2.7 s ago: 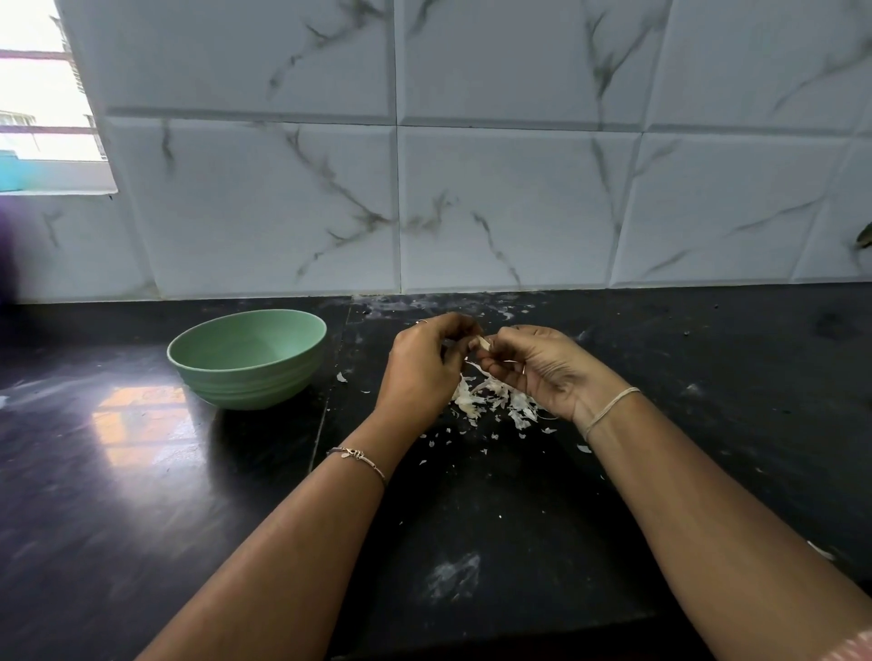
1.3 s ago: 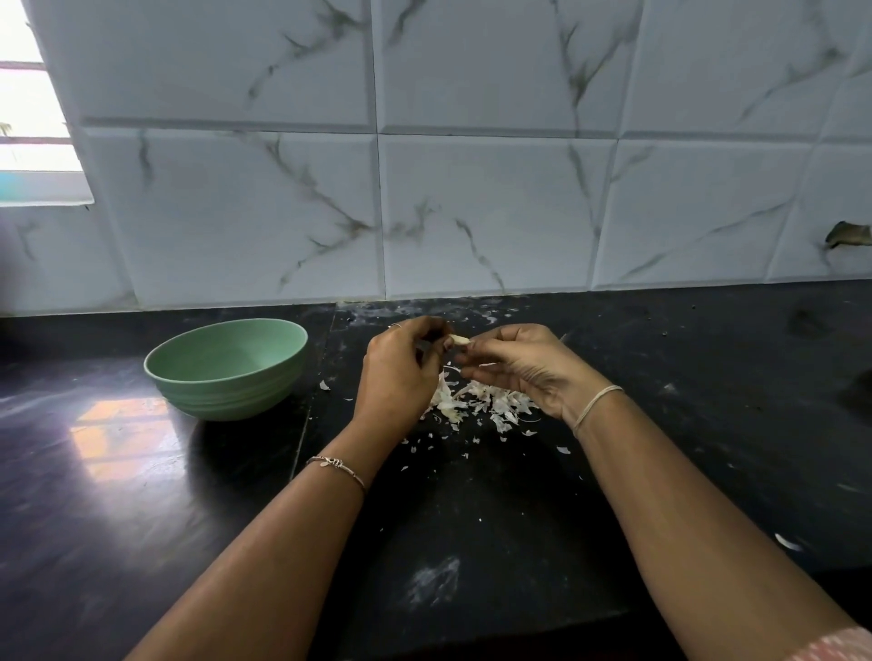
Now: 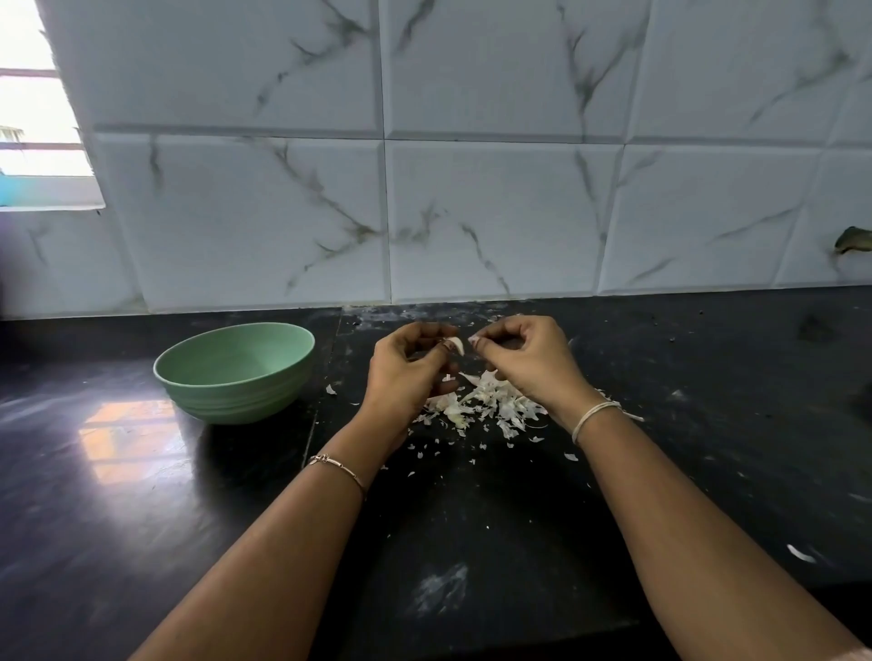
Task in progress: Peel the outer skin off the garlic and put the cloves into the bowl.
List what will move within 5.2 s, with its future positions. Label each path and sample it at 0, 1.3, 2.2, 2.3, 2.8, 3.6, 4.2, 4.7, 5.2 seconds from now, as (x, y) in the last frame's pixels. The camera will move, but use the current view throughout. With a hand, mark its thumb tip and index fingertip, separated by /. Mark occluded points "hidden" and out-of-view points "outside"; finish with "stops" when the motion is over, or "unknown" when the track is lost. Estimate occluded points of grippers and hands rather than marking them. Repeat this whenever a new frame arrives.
left hand: (450, 344)/(456, 334) (457, 346)/(452, 343) (454, 350)/(455, 344) (454, 351)/(457, 344) (452, 349)/(454, 342) (453, 345)/(452, 343) (449, 347)/(446, 349) (453, 343)/(459, 329) (446, 351)/(453, 339)
right hand: (471, 345)/(471, 339) (456, 353)/(462, 351) (458, 349)/(461, 347) (457, 348)/(464, 347) (460, 356)/(460, 346) (458, 348)/(460, 333) (459, 351)/(454, 339) (456, 335)/(457, 339) (460, 340)/(460, 339)

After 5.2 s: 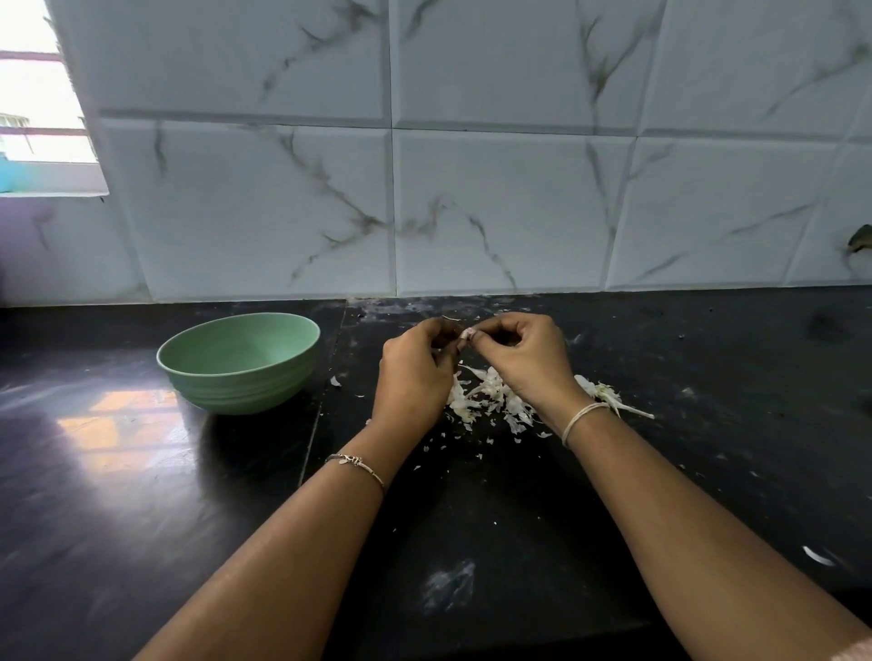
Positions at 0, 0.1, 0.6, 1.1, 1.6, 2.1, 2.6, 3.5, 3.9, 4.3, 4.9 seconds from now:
small garlic clove: (466, 334) (466, 334) (454, 332) (467, 334) (457, 332) (453, 331) (465, 332) (495, 331) (448, 300) (265, 323) hidden
left hand: (453, 344)/(460, 332) (451, 345)/(461, 333) (449, 337)/(454, 330) (465, 341)/(469, 337) (460, 336)/(462, 337) (452, 334)/(456, 332) (460, 343)/(460, 339) (487, 350)/(461, 371) (429, 334)/(439, 339) (388, 349)/(390, 358) (385, 354)/(393, 351)
right hand: (468, 333)/(467, 332) (468, 333)/(469, 332) (477, 327)/(476, 323) (471, 332)/(473, 325) (472, 337)/(473, 335) (492, 355)/(507, 346) (490, 320)/(487, 339) (495, 332)/(497, 328) (452, 306)/(463, 292) (266, 322)/(264, 312) (280, 316)/(268, 300)

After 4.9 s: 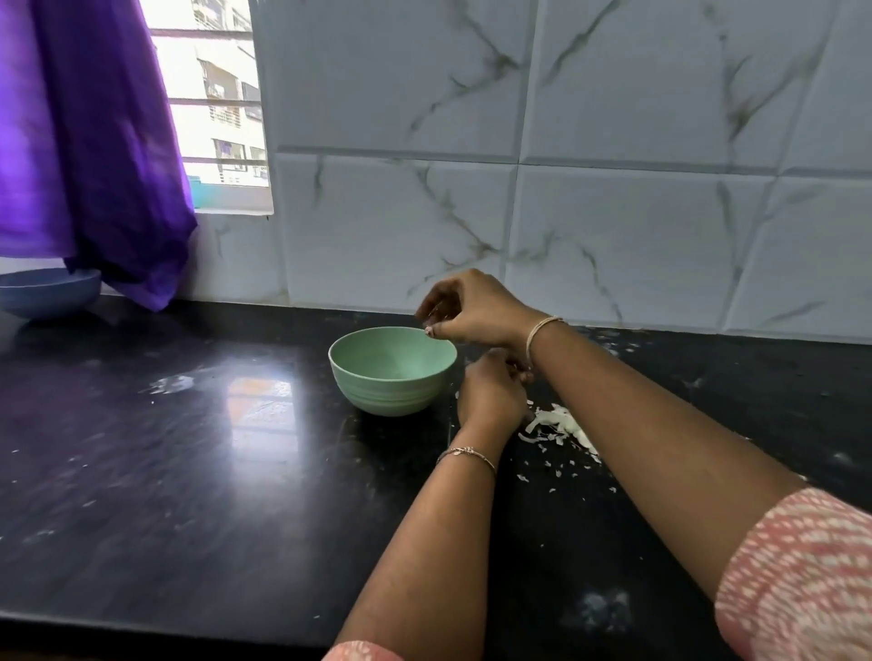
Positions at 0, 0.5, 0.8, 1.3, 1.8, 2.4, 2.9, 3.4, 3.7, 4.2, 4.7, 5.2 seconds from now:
plump garlic clove: hidden hidden (555, 415) (550, 400) (559, 382) (577, 373) (582, 372) (584, 366) (588, 366) (651, 353) (637, 363) (630, 362)
unpeeled white garlic clove: hidden hidden hidden (580, 409) (600, 413) (596, 412) stops
left hand: (512, 377)/(519, 375) (556, 406)/(530, 400) (534, 416)/(530, 406) (526, 396)/(533, 396) (532, 380)/(540, 389) (558, 379)/(565, 387) (568, 376)/(561, 384) (568, 370)/(558, 386) (574, 373)/(564, 387) (580, 363)/(583, 369) (617, 378)/(611, 373) (617, 362)/(621, 351)
right hand: (429, 334)/(420, 318) (588, 380)/(582, 383) (575, 436)/(570, 406) (577, 407)/(578, 411) (604, 408)/(606, 408) (586, 378)/(575, 371) (586, 376)/(587, 367) (584, 369)/(587, 364) (589, 367)/(587, 361) (650, 346)/(645, 335) (641, 346)/(627, 356) (621, 367)/(615, 371)

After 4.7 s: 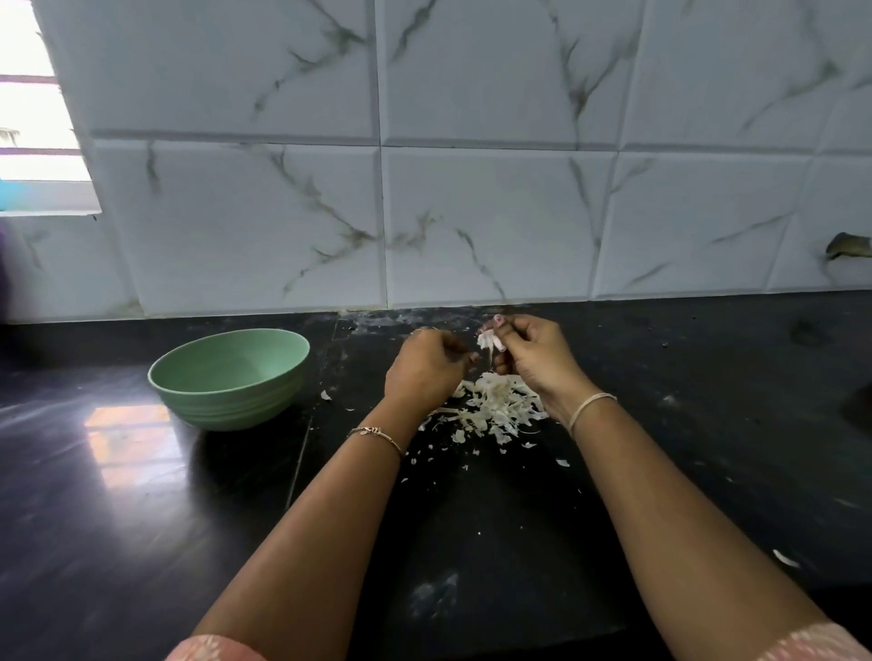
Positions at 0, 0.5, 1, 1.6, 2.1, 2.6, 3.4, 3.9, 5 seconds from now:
plump garlic clove: (489, 338) (481, 338) (468, 348) (428, 388) (419, 405) (420, 422) (438, 430) (438, 424) (478, 362)
left hand: (478, 355)/(473, 351) (473, 340)/(474, 328) (444, 334)/(442, 321) (378, 370)/(376, 387) (378, 365)/(388, 394) (412, 434)/(416, 403) (398, 424)/(390, 416) (405, 400)/(397, 406) (446, 330)/(452, 345)
right hand: (494, 321)/(482, 332) (476, 344)/(471, 349) (468, 364)/(466, 344) (441, 388)/(435, 381) (423, 396)/(423, 395) (421, 419)/(416, 420) (442, 430)/(418, 414) (443, 417)/(412, 377) (488, 370)/(485, 358)

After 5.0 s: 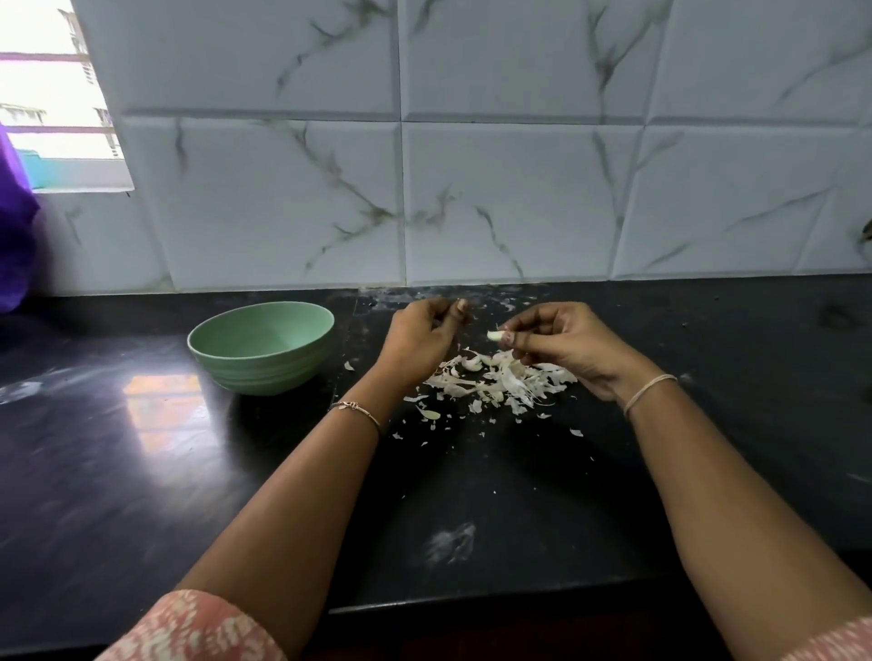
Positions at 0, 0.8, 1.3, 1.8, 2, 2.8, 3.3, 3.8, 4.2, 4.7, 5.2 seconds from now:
plump garlic clove: (496, 335) (470, 413) (453, 336) (441, 324) (431, 322) (447, 328) (448, 326) (446, 327) (445, 326) (435, 321) (412, 315)
left hand: (465, 304)/(471, 319) (417, 343)/(420, 361) (442, 360)/(435, 333) (443, 330)/(437, 323) (437, 327)/(427, 321) (447, 337)/(447, 338) (445, 333)/(446, 333) (443, 332)/(440, 333) (442, 330)/(438, 330) (437, 324)/(430, 321) (415, 314)/(410, 317)
right hand: (505, 344)/(503, 332) (473, 406)/(472, 404) (457, 325)/(452, 337) (450, 321)/(445, 337) (457, 332)/(458, 310) (450, 331)/(454, 327) (450, 330)/(452, 325) (451, 328)/(452, 325) (449, 325)/(451, 325) (448, 326)/(451, 320) (444, 405)/(439, 389)

